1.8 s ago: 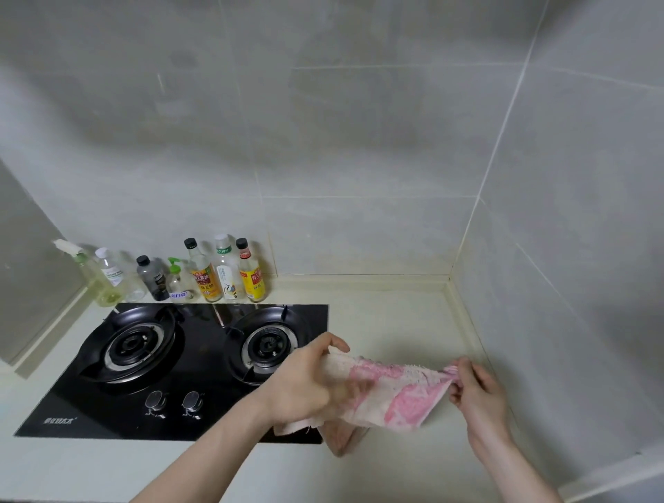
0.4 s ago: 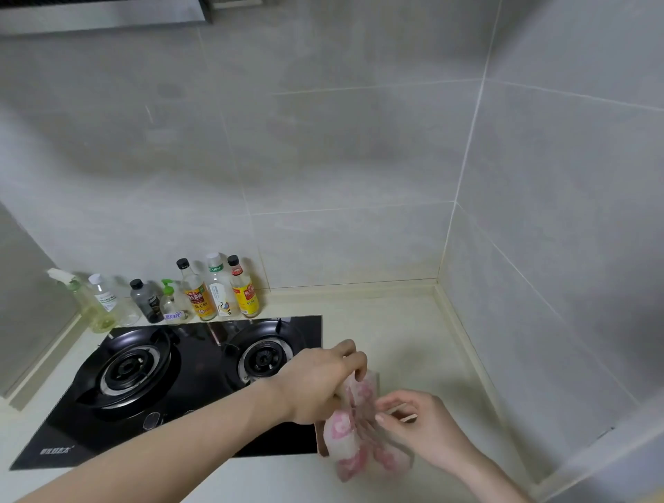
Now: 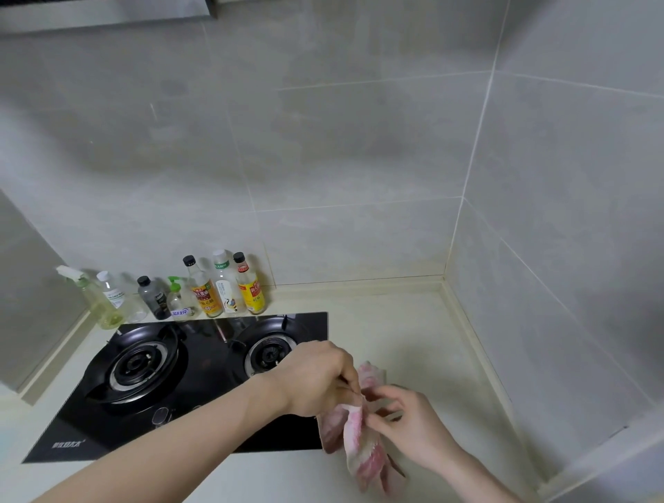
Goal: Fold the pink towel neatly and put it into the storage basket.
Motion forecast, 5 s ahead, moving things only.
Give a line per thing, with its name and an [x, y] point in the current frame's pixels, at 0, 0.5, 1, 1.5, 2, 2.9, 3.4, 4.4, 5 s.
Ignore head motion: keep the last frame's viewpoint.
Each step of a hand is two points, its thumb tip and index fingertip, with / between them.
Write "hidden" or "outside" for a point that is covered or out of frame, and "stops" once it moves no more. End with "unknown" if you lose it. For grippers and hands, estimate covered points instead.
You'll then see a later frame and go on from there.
pink and white patterned towel: [360, 436] [358, 427] [361, 419] [361, 427] [383, 415] [361, 253] [398, 271] [356, 412] [366, 190]
left hand: [365, 396]/[363, 388] [354, 378]/[354, 381] [354, 373]/[357, 381] [343, 379]/[339, 376] [335, 363]/[340, 367] [311, 168]/[328, 165] [321, 202]/[324, 215] [310, 334]/[292, 351] [294, 81]/[281, 114]
right hand: [361, 417]/[360, 396] [369, 405]/[370, 417] [376, 410]/[378, 380] [383, 386]/[384, 406] [380, 358]/[380, 360] [413, 154]/[417, 170] [456, 189]/[459, 208] [429, 347]/[431, 363] [549, 17]/[529, 57]

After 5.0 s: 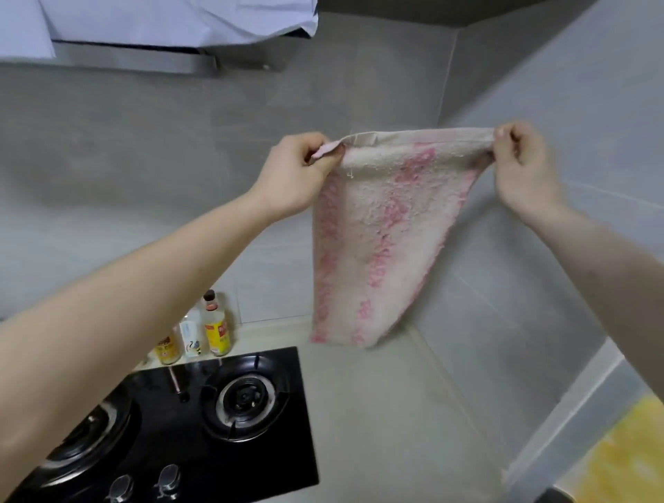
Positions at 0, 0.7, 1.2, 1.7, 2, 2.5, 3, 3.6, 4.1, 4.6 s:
pink and white patterned towel: [384, 230] [392, 457] [382, 461] [367, 458] [390, 457] [393, 455] [391, 460] [392, 454] [397, 456] [401, 443]
left hand: [338, 149]/[324, 171] [356, 456]/[334, 478] [337, 439]/[319, 451] [324, 459]/[322, 468] [359, 473]/[351, 491] [361, 411]/[350, 422] [351, 412]/[343, 411] [371, 483]/[366, 461] [360, 463]/[354, 465] [334, 405]/[332, 408]
right hand: [500, 130]/[488, 149] [465, 430]/[486, 449] [435, 429]/[433, 433] [395, 448]/[406, 453] [435, 463]/[432, 461] [436, 469]/[435, 464] [429, 474]/[434, 464] [431, 458]/[425, 450] [433, 432]/[436, 434] [411, 378]/[407, 381]

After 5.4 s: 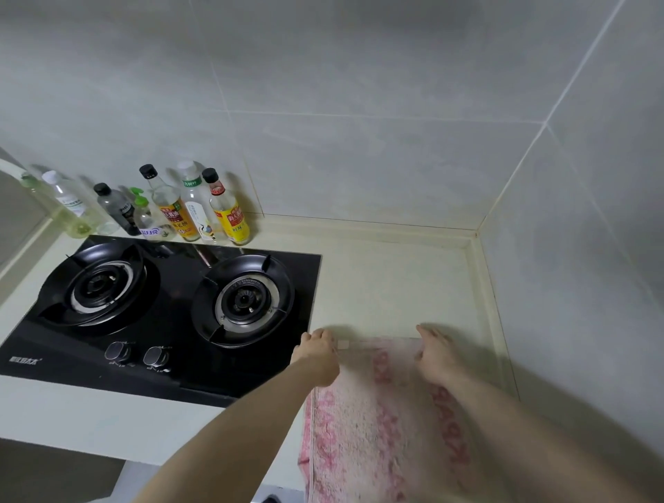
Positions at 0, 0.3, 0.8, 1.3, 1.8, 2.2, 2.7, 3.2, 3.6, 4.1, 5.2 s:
pink and white patterned towel: [386, 420] [386, 421] [391, 394] [396, 387] [388, 383] [388, 396] [389, 435] [375, 436] [343, 444] [347, 441] [341, 445]
left hand: [330, 353]/[329, 334] [330, 362]/[327, 345] [337, 322]/[335, 323] [327, 384]/[340, 384] [351, 432]/[359, 390] [340, 440]/[358, 394] [341, 479]/[370, 432] [335, 465]/[351, 431] [296, 453]/[300, 429] [338, 414]/[312, 392] [310, 452]/[319, 443]
right hand: [419, 355]/[421, 327] [420, 363]/[421, 358] [436, 335]/[444, 334] [471, 396]/[451, 387] [444, 391]/[448, 387] [435, 411]/[445, 416] [446, 445]/[442, 446] [407, 429]/[417, 402] [323, 474]/[337, 417] [367, 489]/[347, 467] [370, 489]/[357, 460]

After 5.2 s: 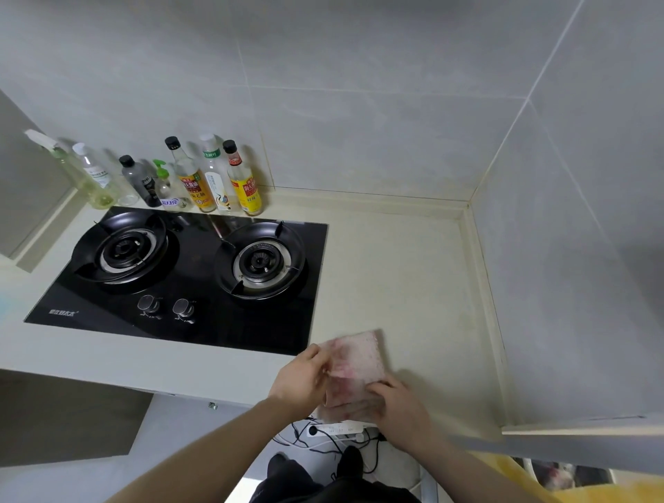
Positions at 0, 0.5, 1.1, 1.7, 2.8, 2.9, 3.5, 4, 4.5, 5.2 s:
pink and white patterned towel: [351, 373] [352, 369] [347, 370] [345, 366] [343, 376] [343, 375] [344, 373] [351, 376] [367, 359] [379, 371]
left hand: [325, 375]/[332, 368] [344, 370]/[329, 378] [340, 374]/[328, 399] [336, 385]/[327, 392] [339, 362]/[331, 368] [319, 362]/[318, 363] [332, 392]/[337, 386] [331, 393]/[336, 385] [347, 377]/[342, 368] [369, 391]/[360, 368]
right hand: [375, 409]/[363, 389] [367, 400]/[364, 398] [359, 389]/[348, 370] [351, 388]/[338, 371] [365, 399]/[349, 368] [365, 400]/[354, 365] [368, 377]/[358, 363] [363, 357]/[363, 352] [395, 361]/[390, 350] [402, 380]/[393, 373]

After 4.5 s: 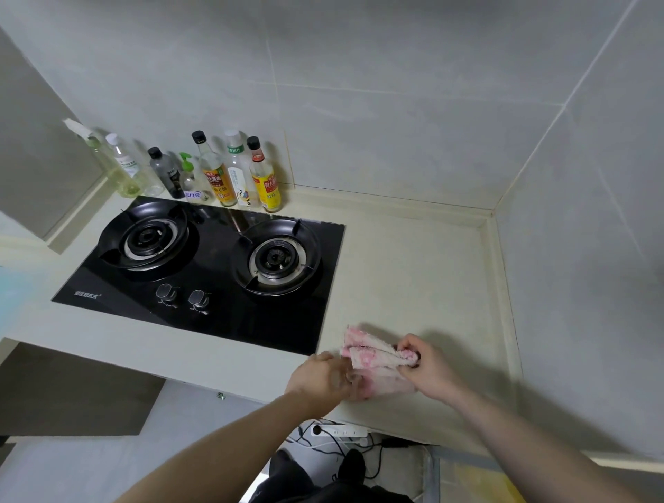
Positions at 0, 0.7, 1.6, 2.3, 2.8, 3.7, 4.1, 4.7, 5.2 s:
pink and white patterned towel: [376, 365] [388, 378] [377, 382] [179, 386] outside outside outside hidden hidden
left hand: [355, 382]/[350, 371] [376, 398]/[369, 373] [362, 393]/[344, 373] [139, 404]/[119, 412] outside outside unknown
right hand: [404, 369]/[400, 357] [410, 390]/[402, 382] [396, 384]/[397, 371] [210, 385]/[215, 362] outside outside outside unknown

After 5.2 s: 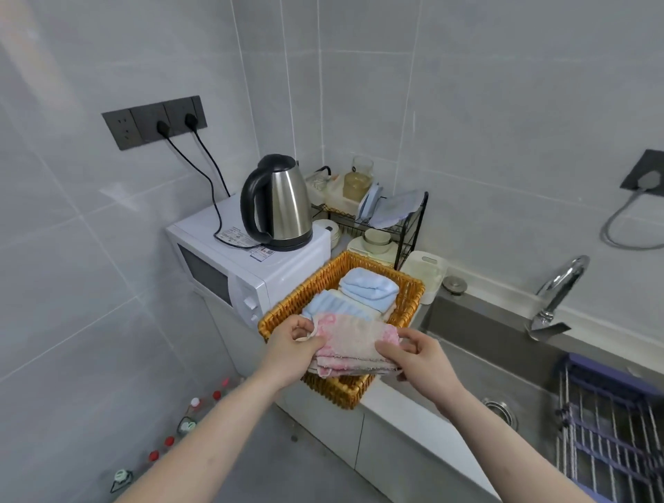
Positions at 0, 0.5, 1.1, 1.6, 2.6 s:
pink and white patterned towel: [354, 345] [358, 284] [356, 284] [356, 289] [350, 291]
left hand: [325, 337]/[316, 333] [339, 275]/[336, 270] [337, 274]/[336, 270] [336, 283]/[337, 277] [337, 311]/[346, 291]
right hand: [379, 341]/[386, 334] [373, 286]/[381, 286] [366, 293]/[378, 293] [363, 297]/[369, 302] [344, 304]/[362, 298]

